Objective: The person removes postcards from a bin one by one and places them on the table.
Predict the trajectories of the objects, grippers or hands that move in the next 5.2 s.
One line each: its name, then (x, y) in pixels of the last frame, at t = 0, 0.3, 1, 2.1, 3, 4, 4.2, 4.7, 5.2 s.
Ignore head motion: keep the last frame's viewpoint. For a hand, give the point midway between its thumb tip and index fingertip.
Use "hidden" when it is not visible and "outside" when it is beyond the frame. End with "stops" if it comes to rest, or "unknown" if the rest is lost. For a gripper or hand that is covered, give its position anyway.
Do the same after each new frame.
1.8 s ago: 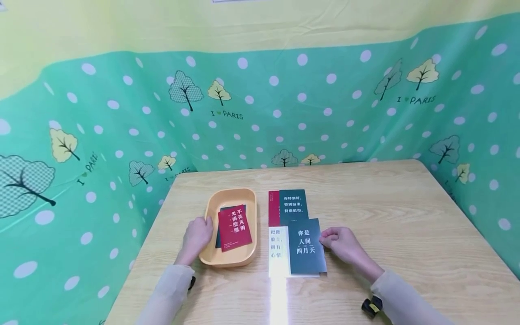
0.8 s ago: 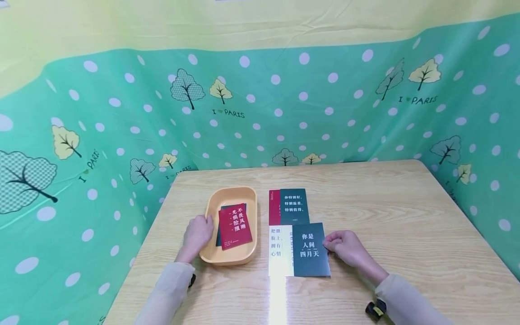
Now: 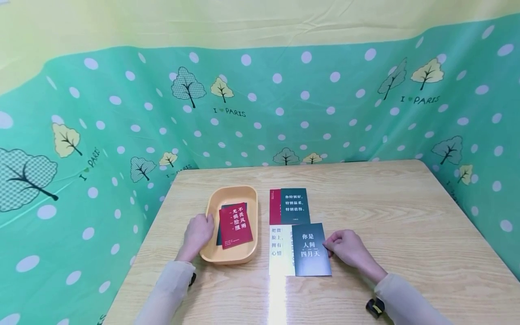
right hand: (324, 248) (325, 248) (324, 248) (324, 248) (324, 247) (325, 248) (325, 248) (324, 241) (315, 224)

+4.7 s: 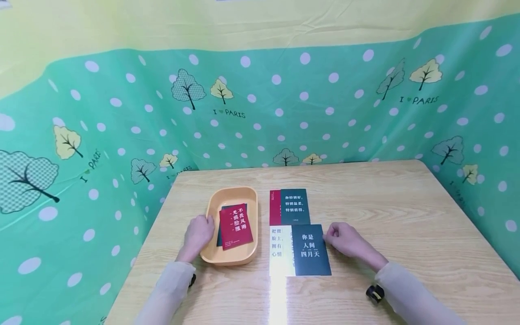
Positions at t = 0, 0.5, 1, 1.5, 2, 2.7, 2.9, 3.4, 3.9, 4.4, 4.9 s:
right hand: (324, 241) (315, 224) (302, 209) (278, 193) (247, 189) (227, 208) (227, 212) (231, 221) (232, 218) stops

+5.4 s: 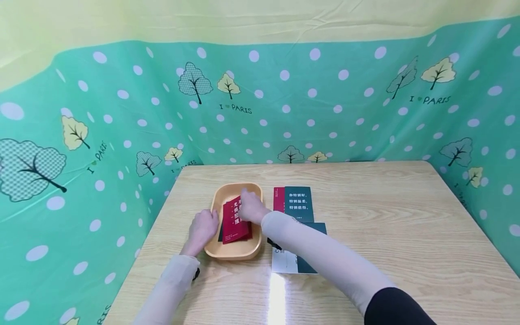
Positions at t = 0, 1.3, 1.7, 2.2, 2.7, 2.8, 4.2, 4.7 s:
red postcard reading 不畏风雨 无惧险阻: (236, 220) (235, 217) (239, 214) (242, 210) (248, 207) (250, 207) (279, 198) (287, 200)
right hand: (237, 206) (237, 209) (242, 207) (247, 203) (254, 200) (255, 199) (287, 192) (296, 194)

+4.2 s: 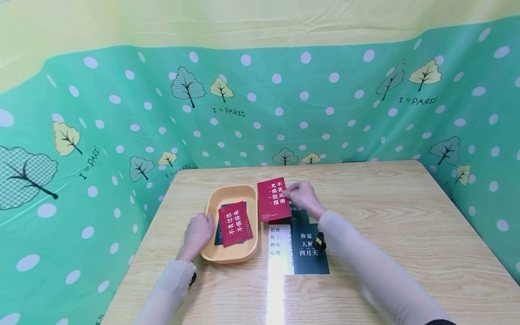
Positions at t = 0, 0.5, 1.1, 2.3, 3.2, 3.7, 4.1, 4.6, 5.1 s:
red postcard reading 不畏风雨 无惧险阻: (274, 200) (282, 201) (300, 201) (304, 203) stops
right hand: (282, 194) (290, 195) (309, 196) (312, 199) stops

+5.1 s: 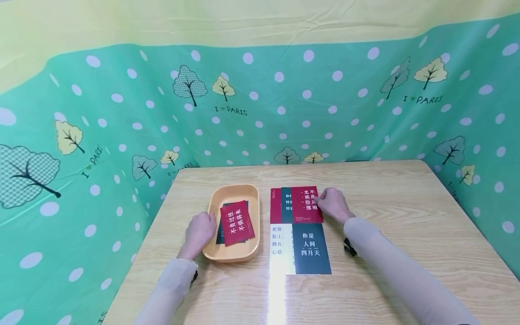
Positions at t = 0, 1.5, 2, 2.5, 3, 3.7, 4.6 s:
right hand: (316, 201) (295, 177) (262, 175) (238, 193) (230, 205) (235, 213) (235, 214)

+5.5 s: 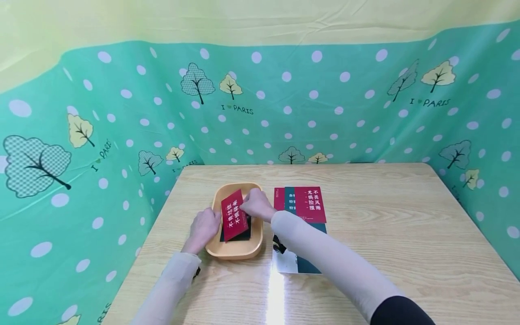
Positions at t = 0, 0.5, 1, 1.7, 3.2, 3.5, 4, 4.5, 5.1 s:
red postcard reading 不负过往 不惧将来: (234, 215) (237, 210) (246, 209) (261, 209) (309, 230) (317, 238) (323, 245) stops
right hand: (237, 210) (243, 205) (254, 203) (271, 203) (322, 228) (329, 235) (335, 244) stops

